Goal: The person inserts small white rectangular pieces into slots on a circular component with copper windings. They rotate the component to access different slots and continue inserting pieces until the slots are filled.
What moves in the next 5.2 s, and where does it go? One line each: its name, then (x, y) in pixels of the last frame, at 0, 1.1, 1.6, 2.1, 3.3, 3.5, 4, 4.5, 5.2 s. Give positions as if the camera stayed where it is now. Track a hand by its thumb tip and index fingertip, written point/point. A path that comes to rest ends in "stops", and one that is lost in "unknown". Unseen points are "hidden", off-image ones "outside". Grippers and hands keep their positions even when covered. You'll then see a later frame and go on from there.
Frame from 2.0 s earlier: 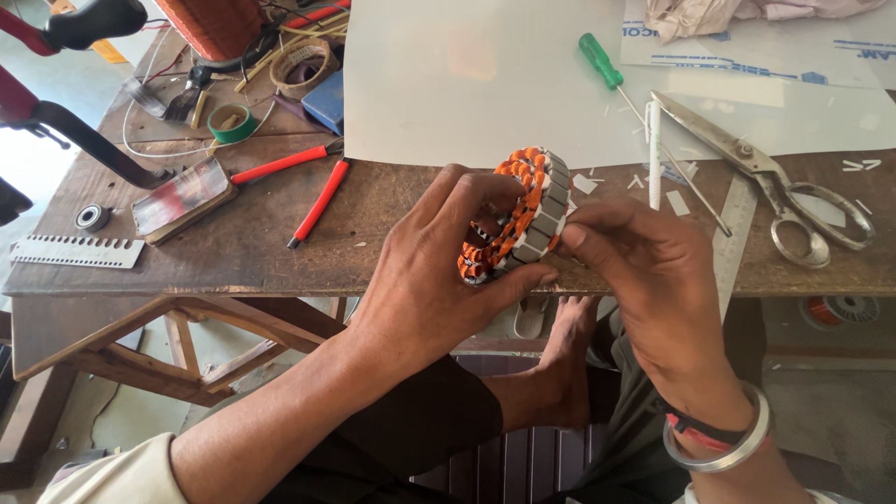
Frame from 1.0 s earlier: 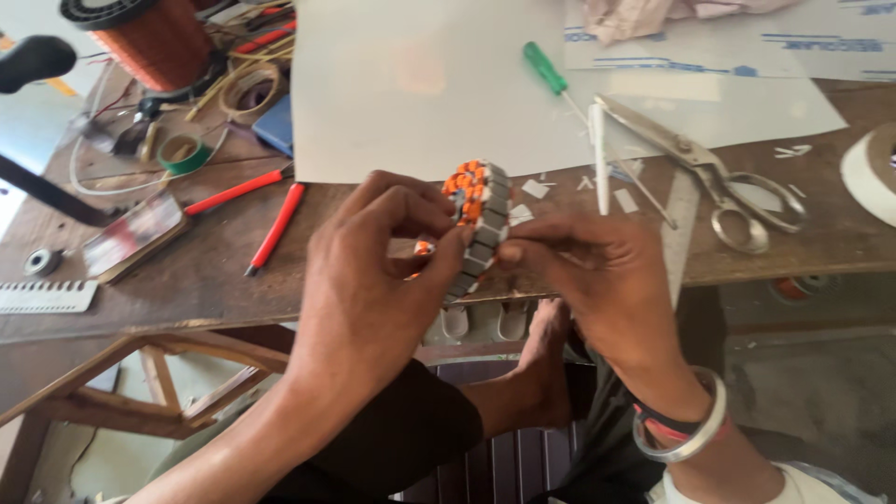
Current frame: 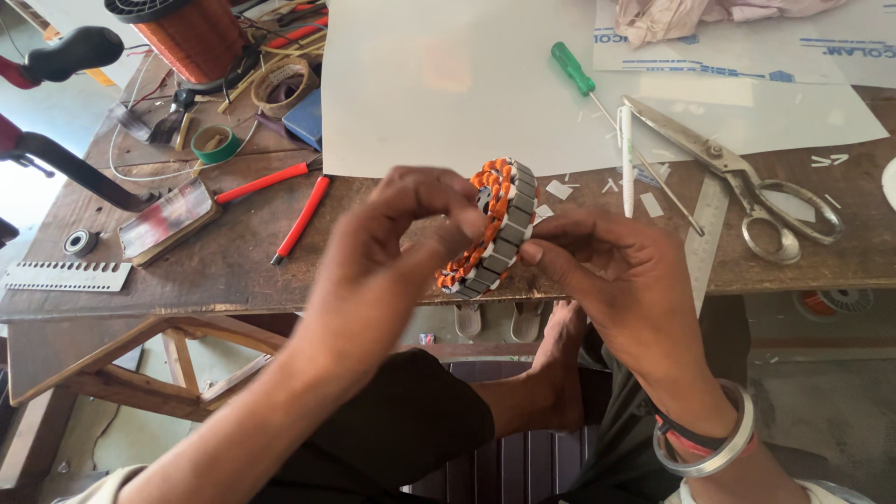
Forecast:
left hand: (475, 224)/(474, 223) (477, 259)/(478, 242) (465, 251)/(467, 239) (465, 251)/(467, 240) (402, 201)/(401, 192) (352, 181)/(354, 168) (451, 218)/(463, 208) (492, 244)/(492, 222) (474, 248)/(475, 231)
right hand: (535, 256)/(531, 233) (531, 253)/(528, 235) (557, 238)/(532, 230) (548, 241)/(529, 231) (455, 299)/(473, 239) (470, 243)/(469, 236) (557, 171)/(552, 154) (534, 156)/(530, 99) (580, 222)/(574, 185)

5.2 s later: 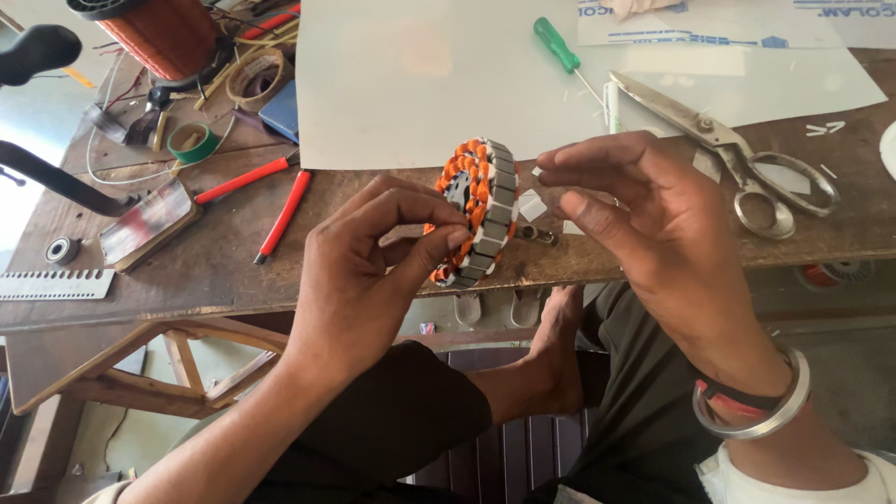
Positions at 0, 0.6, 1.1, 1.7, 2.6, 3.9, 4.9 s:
left hand: (459, 238)/(459, 220) (455, 238)/(456, 225) (301, 182)/(319, 174) (434, 168)/(440, 150) (440, 237)/(447, 213) (445, 235)/(443, 220) (453, 244)/(469, 216)
right hand: (567, 206)/(559, 168) (565, 217)/(556, 185) (455, 268)/(455, 217) (521, 57)/(529, 58) (531, 253)/(530, 199) (528, 248)/(527, 202) (546, 236)/(536, 202)

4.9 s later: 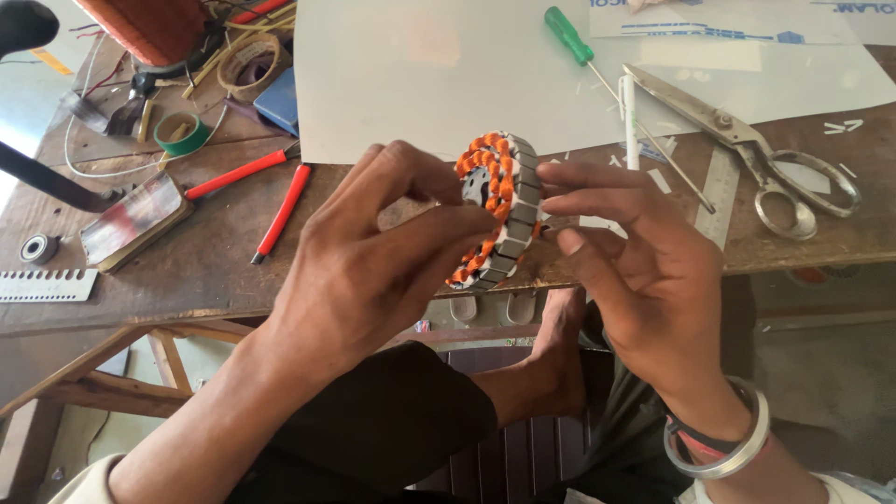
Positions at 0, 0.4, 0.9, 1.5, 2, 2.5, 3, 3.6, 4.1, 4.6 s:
left hand: (468, 245)/(488, 216) (449, 243)/(481, 212) (455, 240)/(473, 217) (465, 248)/(465, 224) (476, 246)/(480, 222) (476, 250)/(480, 222) (509, 285)/(510, 166) (505, 285)/(495, 177) (501, 288)/(491, 182) (502, 284)/(484, 177)
right hand: (565, 237)/(555, 201) (559, 239)/(550, 201) (559, 238)/(549, 198) (557, 241)/(548, 204) (554, 238)/(546, 204) (524, 270)/(530, 249) (697, 201)/(710, 202) (870, 177)/(859, 184) (703, 246)/(717, 214) (559, 226)/(551, 206)

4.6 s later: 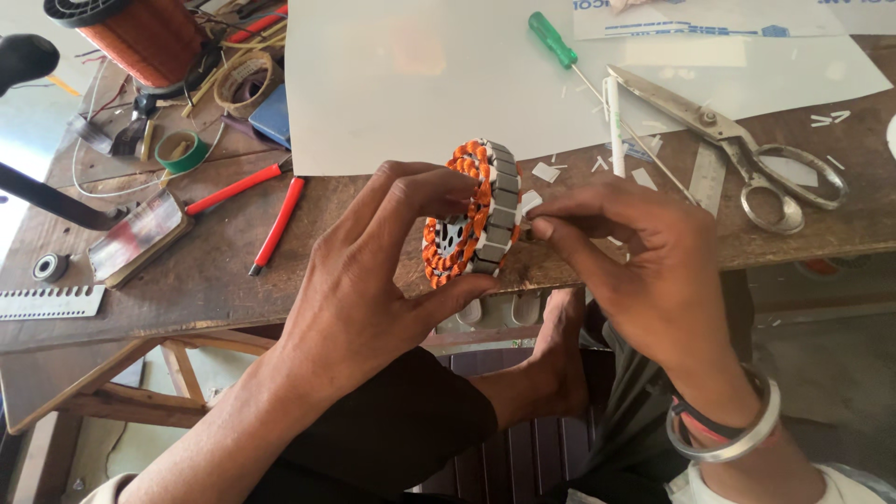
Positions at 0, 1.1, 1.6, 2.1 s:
left hand: (490, 288)/(466, 184) (478, 262)/(458, 182) (478, 262)/(459, 187) (467, 216)/(457, 218)

